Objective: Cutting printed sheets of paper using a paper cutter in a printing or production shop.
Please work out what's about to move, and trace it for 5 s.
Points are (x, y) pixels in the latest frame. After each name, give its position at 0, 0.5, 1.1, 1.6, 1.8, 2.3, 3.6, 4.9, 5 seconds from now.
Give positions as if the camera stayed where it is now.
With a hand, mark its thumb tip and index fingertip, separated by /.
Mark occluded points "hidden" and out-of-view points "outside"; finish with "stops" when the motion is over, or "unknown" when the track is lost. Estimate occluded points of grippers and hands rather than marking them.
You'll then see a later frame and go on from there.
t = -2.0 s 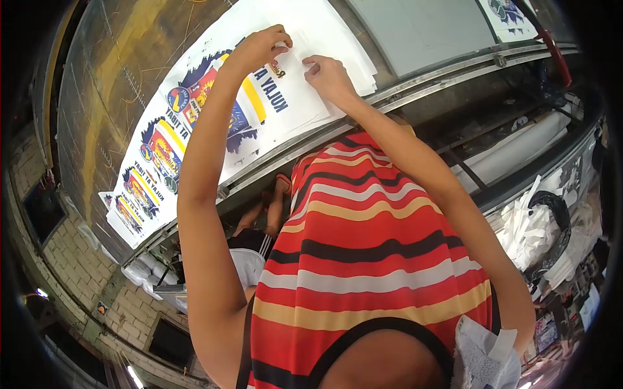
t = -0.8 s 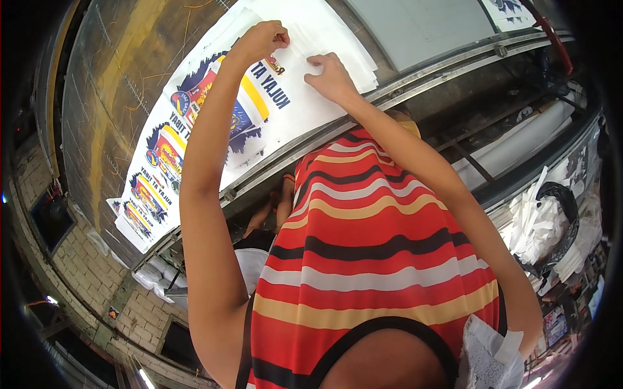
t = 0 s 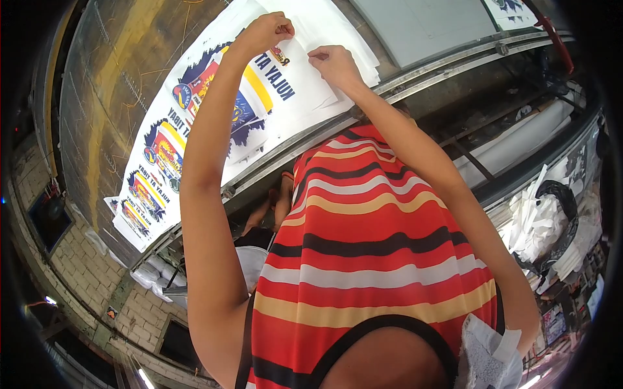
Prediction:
long printed paper sheets: (224, 103) (213, 104) (185, 121) (224, 105) (225, 104) (226, 106) (226, 107) (214, 140) (217, 137)
left hand: (290, 34)/(290, 33) (266, 41)/(267, 40) (262, 47)/(266, 43) (293, 40)/(296, 38) (294, 39)/(296, 37) (296, 38)/(299, 35) (294, 32)/(300, 28) (197, 123)/(178, 127) (197, 127)/(178, 131)
right hand: (312, 60)/(312, 58) (314, 62)/(311, 61) (325, 66)/(325, 55) (323, 66)/(322, 54) (320, 65)/(321, 54) (320, 59)/(320, 54) (318, 58)/(317, 51) (412, 6)/(420, 14) outside/(442, 3)

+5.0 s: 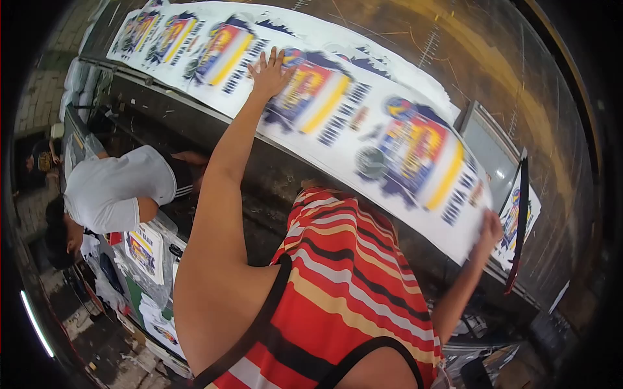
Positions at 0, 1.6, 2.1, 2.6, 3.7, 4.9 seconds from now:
long printed paper sheets: (311, 97) (369, 149) (369, 146) (370, 151) (385, 123) (428, 140)
red-handled paper cutter arm: (520, 236) (520, 236) (520, 236) (520, 236) (520, 236) (507, 238)
left hand: (298, 69)/(284, 50) (315, 62)/(310, 54) (322, 66)/(315, 63) (329, 76)/(331, 71) (308, 28)/(310, 6) (467, 208)/(486, 182)

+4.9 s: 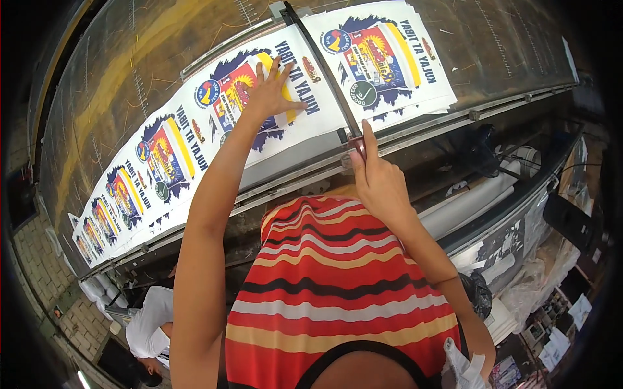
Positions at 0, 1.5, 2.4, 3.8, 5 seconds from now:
long printed paper sheets: (173, 151) (185, 137) (201, 134) (168, 157) (168, 159)
red-handled paper cutter arm: (336, 92) (329, 104) (329, 104) (329, 104) (310, 85)
left hand: (303, 109)/(292, 64) (292, 109)/(280, 64) (288, 85)/(278, 46) (294, 103)/(282, 60) (300, 110)/(279, 65)
right hand: (354, 162)/(369, 128) (330, 115)/(333, 117) (434, 280)/(436, 279) (339, 65)/(341, 62) (328, 156)/(334, 110)

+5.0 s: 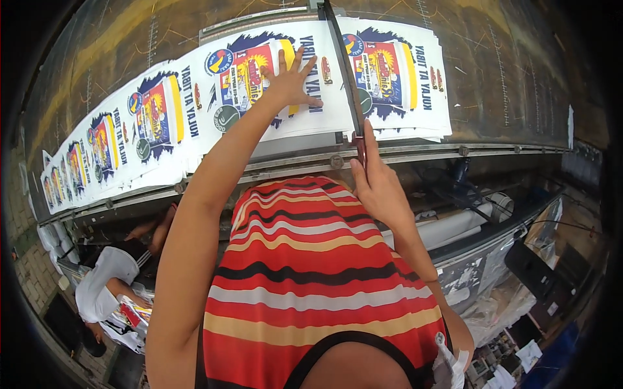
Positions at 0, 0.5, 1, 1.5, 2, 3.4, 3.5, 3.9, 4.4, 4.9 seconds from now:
long printed paper sheets: (170, 112) (171, 113) (173, 111) (194, 100) (193, 108) (185, 108) (185, 104) stops
right hand: (352, 160)/(368, 120) (351, 168)/(368, 138) (345, 165)/(358, 139) (357, 87)/(359, 74) (344, 112)/(347, 88) (423, 114)/(434, 94) (369, 151)/(392, 115) (347, 164)/(361, 139) (361, 158)/(371, 135) (335, 75)/(337, 77)

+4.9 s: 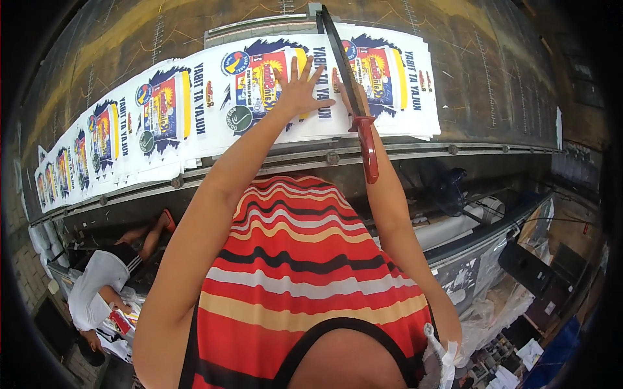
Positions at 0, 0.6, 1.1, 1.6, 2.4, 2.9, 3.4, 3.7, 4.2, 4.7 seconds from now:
long printed paper sheets: (204, 97) (201, 105) (199, 99) (201, 98) (204, 97) (301, 83) (257, 83) stops
red-handled paper cutter arm: (353, 95) (353, 95) (336, 95) (328, 97) (333, 97) (333, 97) (331, 92) (327, 93) (329, 98) (325, 89)
left hand: (334, 105)/(322, 65) (310, 103)/(300, 63) (317, 98)/(309, 59) unknown
right hand: (339, 82)/(340, 84) (425, 78)/(429, 79) (341, 146)/(357, 121) (331, 159)/(342, 139) (319, 87)/(323, 89) (432, 87)/(441, 84) (334, 151)/(351, 129) (328, 159)/(340, 140) (334, 155)/(353, 133) (331, 156)/(349, 140)

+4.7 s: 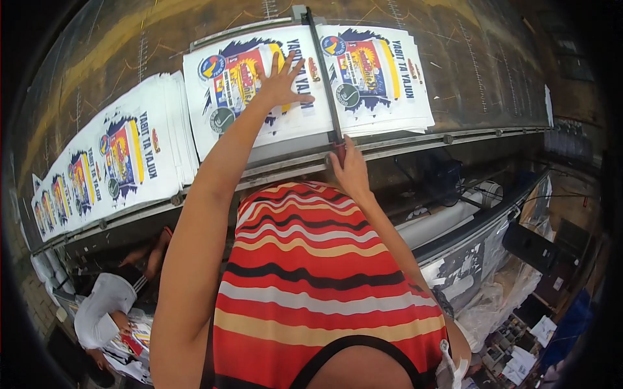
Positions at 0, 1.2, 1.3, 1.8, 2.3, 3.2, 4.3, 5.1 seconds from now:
long printed paper sheets: (255, 86) (363, 73) (363, 73) (361, 68) (364, 70) hidden hidden hidden
red-handled paper cutter arm: (326, 88) (339, 92) stops
stack of short printed sheets: (375, 78) (375, 78) (375, 78) (375, 78) (375, 78) (369, 73) (375, 77) (486, 47)
left hand: (312, 102)/(302, 60) (314, 107)/(297, 80) (320, 109)/(311, 82) (323, 108)/(317, 83) (319, 106)/(313, 82) (280, 130)/(267, 99) (242, 142)/(227, 120) (231, 115)/(228, 96)
right hand: (339, 153)/(354, 136) (415, 71)/(411, 66) (408, 78)/(410, 77) (400, 68)/(404, 77) (394, 72)/(399, 77) (401, 81)/(410, 82) (405, 84)/(402, 83) outside

